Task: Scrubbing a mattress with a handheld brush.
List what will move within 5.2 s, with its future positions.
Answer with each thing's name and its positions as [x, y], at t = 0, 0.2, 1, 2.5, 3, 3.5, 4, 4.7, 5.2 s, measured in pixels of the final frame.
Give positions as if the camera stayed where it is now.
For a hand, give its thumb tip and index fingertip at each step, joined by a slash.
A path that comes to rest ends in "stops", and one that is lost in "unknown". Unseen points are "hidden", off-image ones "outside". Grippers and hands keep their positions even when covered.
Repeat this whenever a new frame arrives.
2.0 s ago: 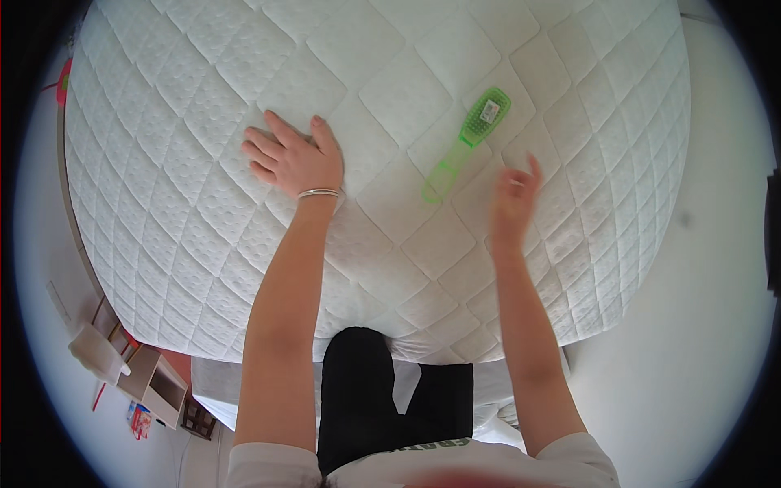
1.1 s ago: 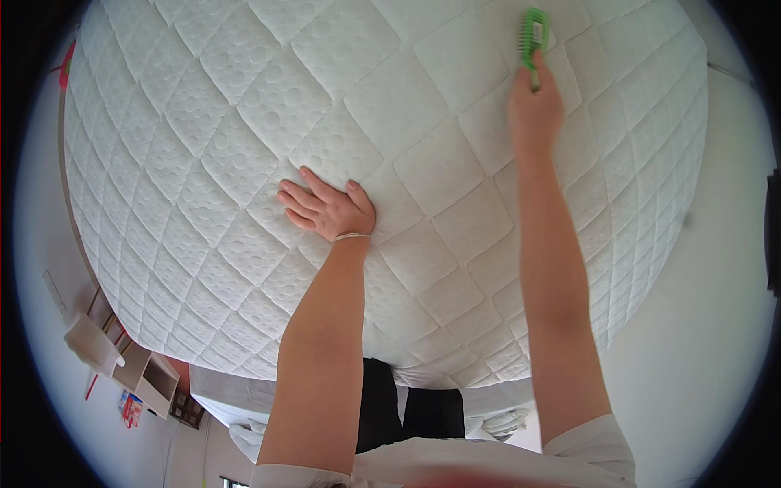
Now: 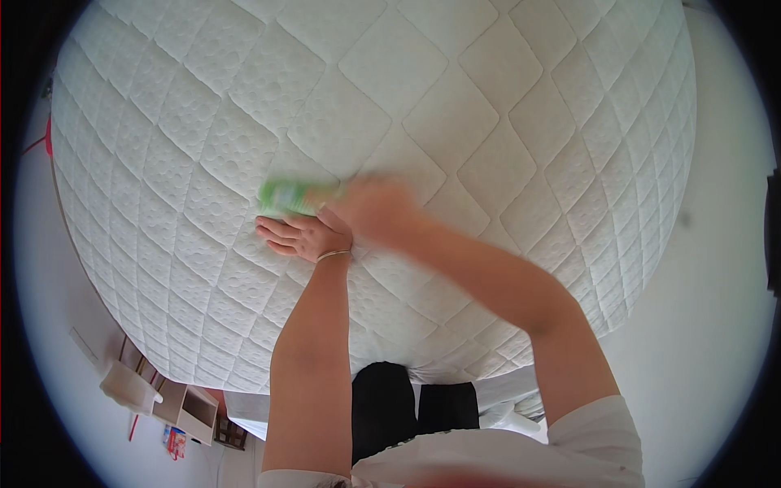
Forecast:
green plastic scrub brush: [307, 198] [563, 60] [357, 54] [505, 132] [395, 109] [498, 126] [543, 160] [498, 220] [514, 223]
left hand: [314, 202]/[267, 205] [315, 203]/[269, 205] [308, 204]/[262, 207] [316, 197]/[269, 199] [304, 197]/[258, 200] [301, 196]/[255, 197] [297, 194]/[251, 194] [280, 188]/[237, 192] [277, 180]/[239, 186]
right hand: [346, 205]/[349, 197] [525, 75]/[520, 79] [388, 83]/[381, 63] [503, 167]/[502, 168] [425, 145]/[419, 136] [506, 168]/[506, 148] [533, 192]/[547, 174] [501, 252]/[517, 228] [516, 260]/[527, 235]

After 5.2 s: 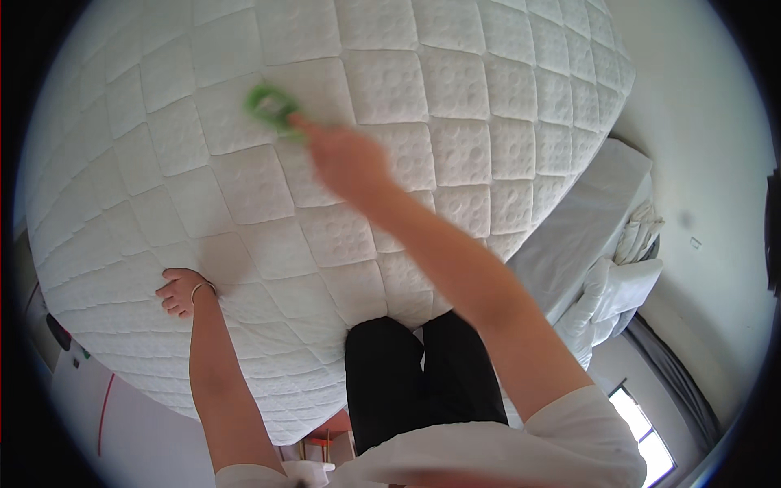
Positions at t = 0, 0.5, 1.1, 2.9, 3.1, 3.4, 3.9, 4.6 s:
green plastic scrub brush: [292, 121] [408, 170] [547, 143] [540, 101] [556, 39] [510, 0] outside outside
left hand: [165, 275]/[160, 295] [283, 215]/[251, 240] [295, 200]/[264, 227] [273, 224]/[249, 245] [299, 148]/[263, 155] [294, 79]/[263, 105] [302, 84]/[273, 109] [363, 22]/[321, 15]
right hand: [321, 147]/[301, 117] [428, 199]/[412, 171] [546, 161]/[549, 139] [559, 115]/[550, 99] [554, 64]/[548, 60] [526, 21]/[517, 21] outside [461, 21]/[459, 1]

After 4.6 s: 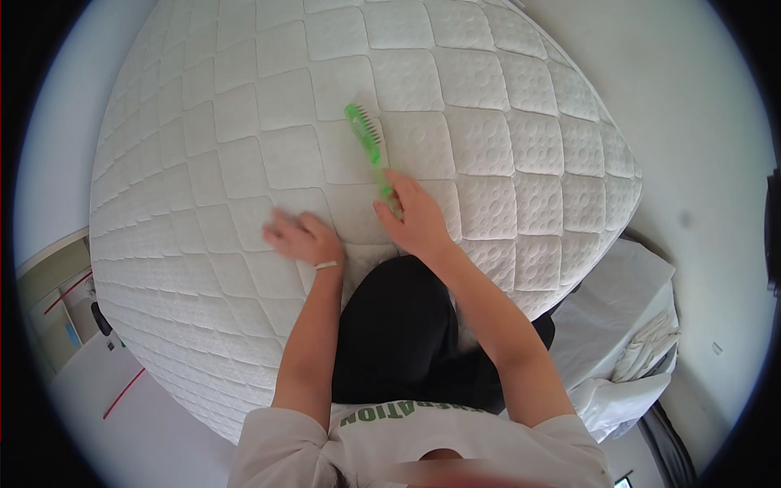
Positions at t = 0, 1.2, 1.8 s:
green plastic scrub brush: [376, 157] [359, 126] [286, 126]
left hand: [310, 209]/[278, 206] [371, 145]/[359, 128] [297, 149]/[276, 121]
right hand: [387, 204]/[391, 175] [426, 183]/[432, 159] [430, 182]/[435, 158]

